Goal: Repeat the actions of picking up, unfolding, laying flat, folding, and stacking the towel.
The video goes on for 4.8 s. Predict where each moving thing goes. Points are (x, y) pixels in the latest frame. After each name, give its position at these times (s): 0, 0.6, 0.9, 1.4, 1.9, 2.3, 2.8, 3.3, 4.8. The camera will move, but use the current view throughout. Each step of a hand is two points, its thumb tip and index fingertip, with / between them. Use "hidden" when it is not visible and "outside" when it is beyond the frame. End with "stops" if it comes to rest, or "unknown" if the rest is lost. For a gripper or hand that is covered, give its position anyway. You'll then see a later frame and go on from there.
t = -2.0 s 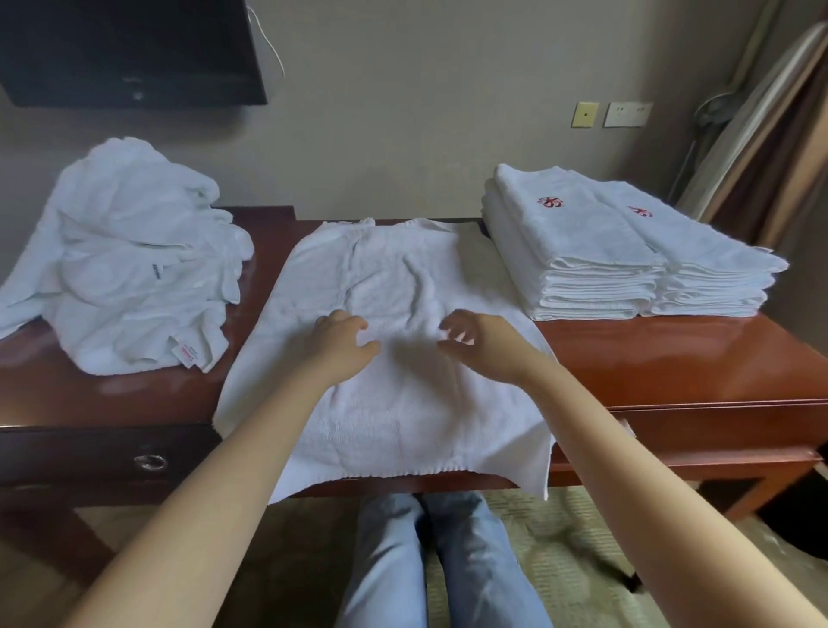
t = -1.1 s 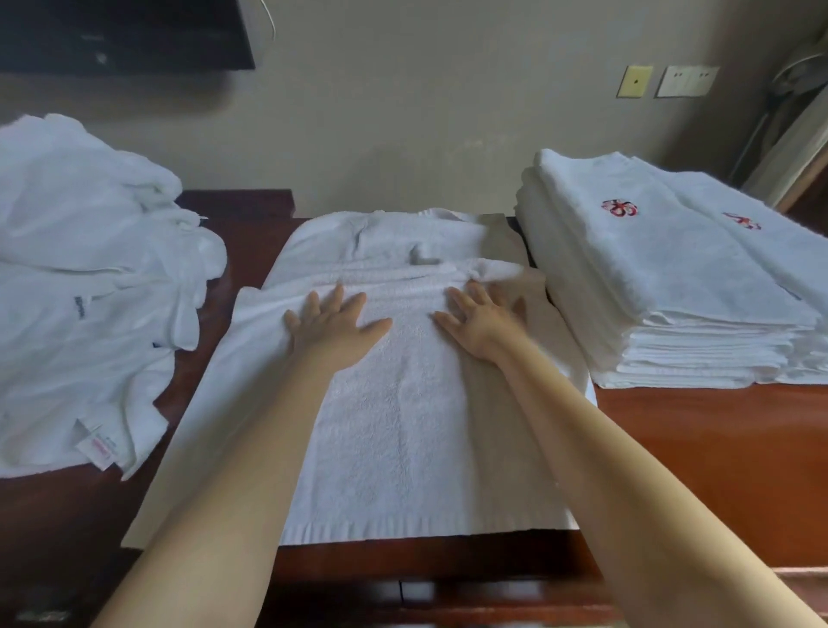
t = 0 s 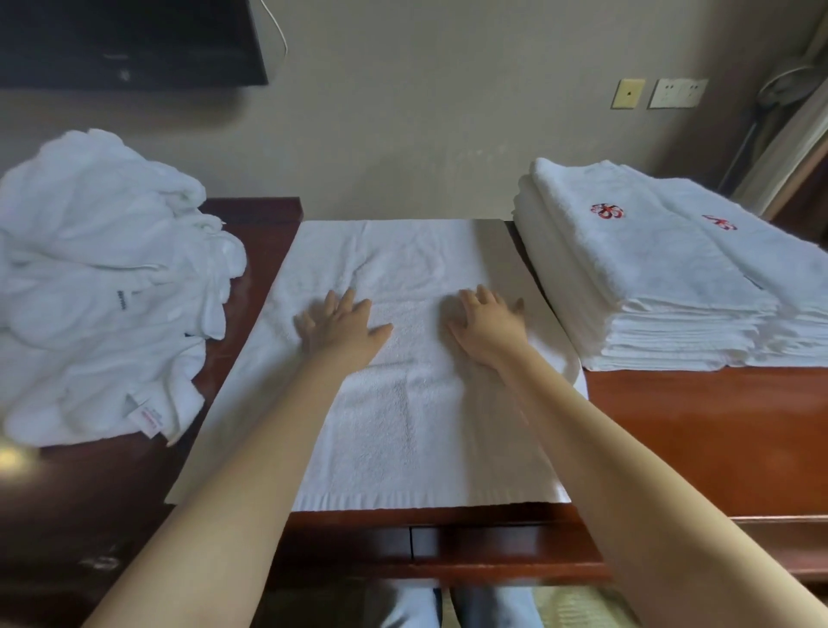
white towel with red flower emblem: (401, 330) (405, 334) (413, 344) (403, 336) (397, 341) (398, 356) (402, 351) (409, 327) (400, 326)
left hand: (389, 322)/(367, 299) (397, 377)/(370, 342) (394, 378)/(366, 345) (325, 395)/(301, 362) (303, 420)/(279, 388) (419, 530)/(409, 455) (330, 499)/(334, 485) (283, 388)/(289, 398) (311, 316)/(308, 297)
right hand: (446, 317)/(460, 290) (490, 401)/(480, 373) (586, 426)/(569, 398) (406, 420)/(406, 381) (412, 437)/(407, 404) (458, 536)/(447, 458) (502, 495)/(506, 487) (556, 410)/(562, 420) (482, 317)/(487, 302)

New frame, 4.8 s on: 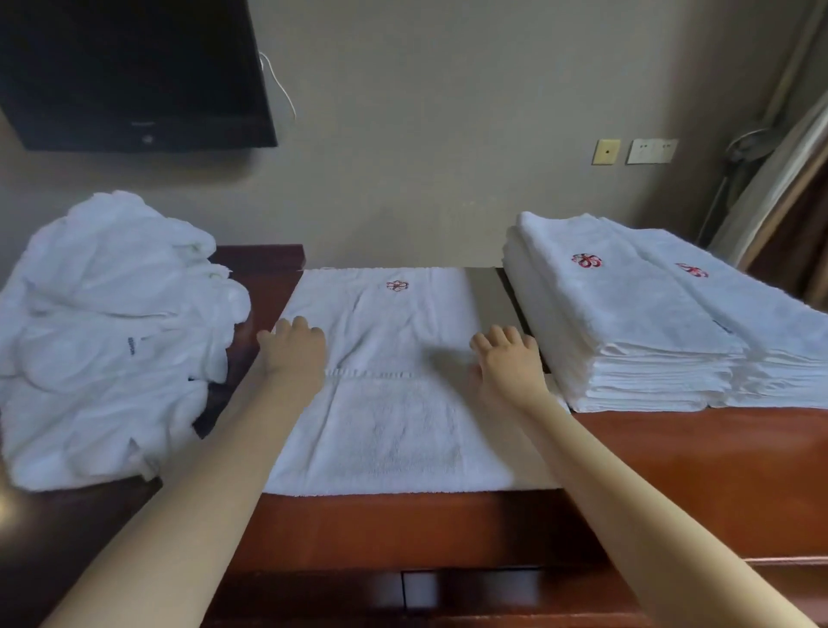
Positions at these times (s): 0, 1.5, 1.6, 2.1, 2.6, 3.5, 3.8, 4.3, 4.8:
white towel with red flower emblem: (395, 369) (392, 379) (390, 381) (388, 383) (394, 389) (393, 401) stops
left hand: (309, 360)/(307, 342) (272, 405)/(259, 381) (263, 407)/(258, 384) (317, 431)/(301, 396) (317, 437)/(299, 403) (332, 470)/(315, 480) (363, 518)/(345, 476) (275, 480)/(276, 475) (247, 469)/(252, 453)
right hand: (472, 361)/(477, 346) (389, 416)/(392, 385) (385, 418)/(389, 386) (432, 437)/(440, 404) (474, 448)/(492, 414) (473, 490)/(486, 479) (474, 515)/(490, 476) (535, 493)/(535, 489) (568, 462)/(562, 460)

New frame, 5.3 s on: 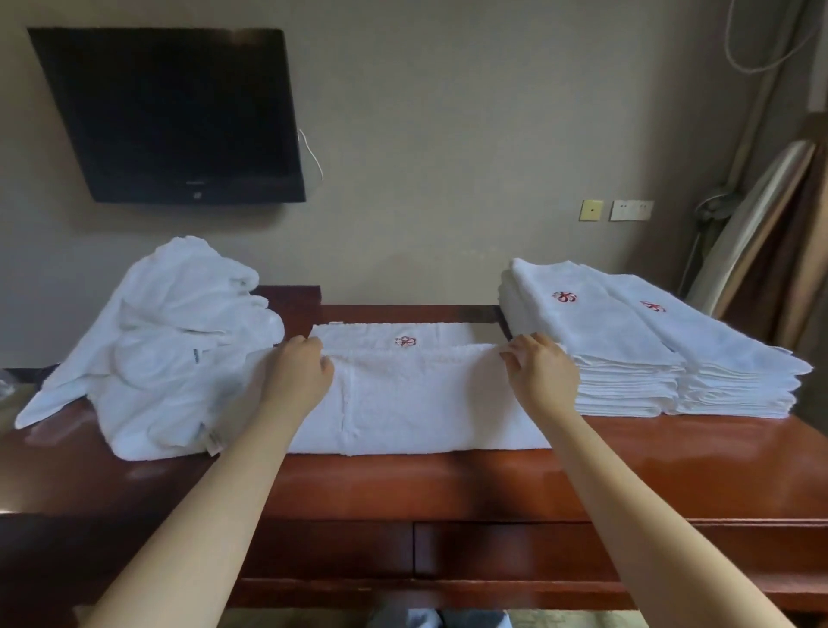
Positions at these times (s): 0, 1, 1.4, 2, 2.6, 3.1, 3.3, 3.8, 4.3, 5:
white towel with red flower emblem: (408, 388) (406, 385) (404, 386) (403, 381) (402, 383) (406, 382) (406, 383) (401, 390) (397, 410) (404, 383)
left hand: (319, 354)/(311, 361) (389, 379)/(377, 362) (385, 380)/(371, 361) (340, 375)/(321, 360) (393, 380)/(385, 364) (397, 382)/(383, 364) (401, 386)/(383, 368) (359, 363)/(342, 361) (351, 326)/(346, 321) (336, 314)/(333, 316)
right hand: (514, 349)/(514, 355) (457, 376)/(455, 358) (465, 372)/(473, 361) (403, 375)/(410, 360) (471, 383)/(478, 369) (475, 381)/(482, 370) (478, 384)/(484, 372) (453, 352)/(456, 343) (453, 321)/(457, 318) (477, 311)/(483, 311)

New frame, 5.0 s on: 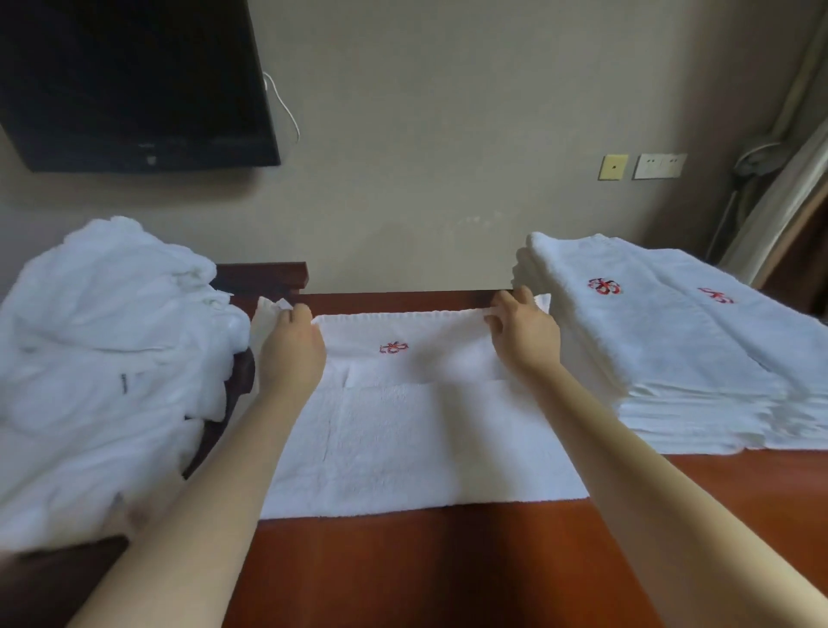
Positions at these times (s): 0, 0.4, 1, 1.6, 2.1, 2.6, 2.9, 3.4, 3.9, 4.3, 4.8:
white towel with red flower emblem: (401, 408) (400, 442) (396, 445) (398, 442) (400, 436) (400, 437) (401, 436) (398, 441) (396, 439) (396, 441) (436, 436)
left hand: (309, 321)/(305, 322) (294, 444)/(294, 447) (316, 491)/(306, 486) (417, 492)/(416, 439) (403, 438)/(391, 411) (403, 437)/(394, 404) (403, 439)/(393, 410) (331, 406)/(319, 381) (251, 425)/(228, 389) (260, 464)/(266, 420) (409, 422)/(417, 399)
right hand: (494, 312)/(502, 311) (518, 437)/(529, 432) (542, 488)/(544, 477) (525, 500)/(501, 483) (484, 433)/(486, 406) (477, 407)/(490, 382) (491, 400)/(501, 372) (400, 410)/(402, 398) (400, 413)/(401, 394) (401, 415)/(403, 392) (516, 421)/(524, 389)

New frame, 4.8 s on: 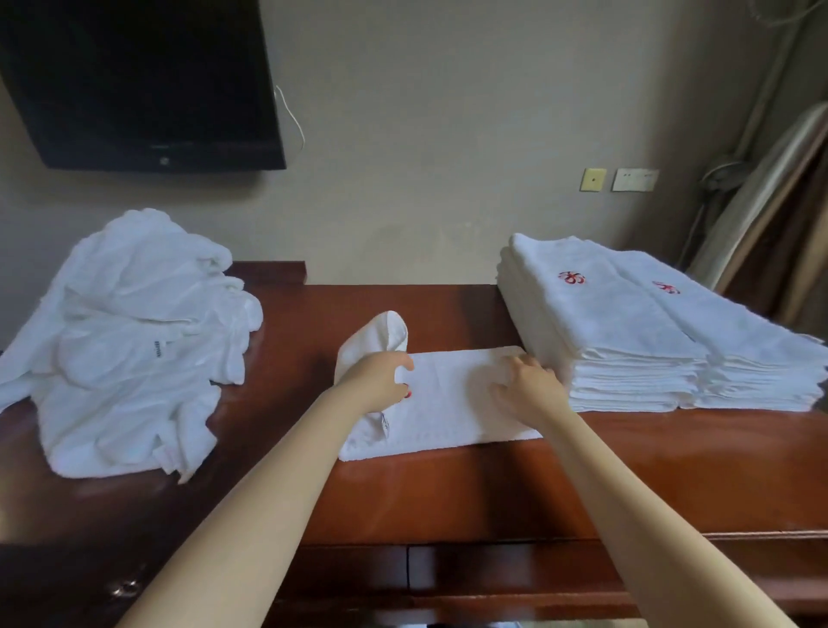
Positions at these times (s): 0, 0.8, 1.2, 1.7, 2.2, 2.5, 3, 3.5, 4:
white towel with red flower emblem: (427, 399) (389, 402) (396, 400) (454, 395) (578, 308) (604, 252) (669, 233) (689, 257) (694, 270)
left hand: (405, 383)/(412, 365) (346, 389)/(350, 366) (334, 359)/(343, 328) (374, 316)/(398, 282) (539, 213)/(560, 184) (586, 167)/(605, 148) (646, 154)/(672, 148) (669, 174)/(694, 175) (680, 192)/(706, 197)
right hand: (495, 385)/(503, 361) (469, 414)/(460, 378) (485, 366)/(463, 334) (558, 318)/(526, 290) (667, 248)/(651, 208) (665, 193)/(668, 161) (753, 185)/(755, 171) (752, 272)/(770, 263) (755, 302)/outside

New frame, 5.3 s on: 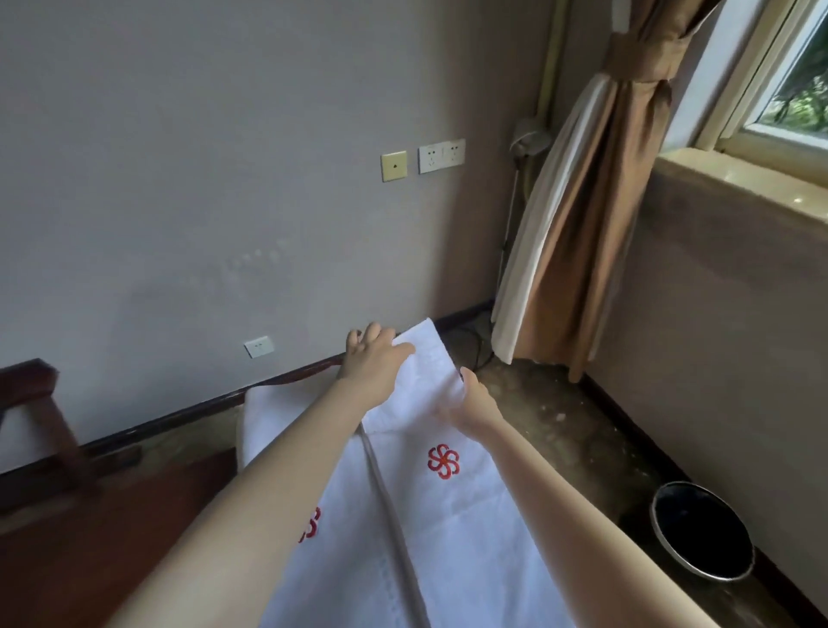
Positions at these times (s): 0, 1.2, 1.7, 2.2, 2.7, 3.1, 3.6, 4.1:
left hand: (374, 362)/(410, 337) (390, 412)/(381, 389) (410, 507)/(396, 466) (304, 481)/(310, 479) outside outside outside outside
right hand: (434, 403)/(462, 369) (445, 414)/(445, 385) (454, 543)/(448, 496) (361, 508)/(357, 491) outside/(5, 622) outside outside outside

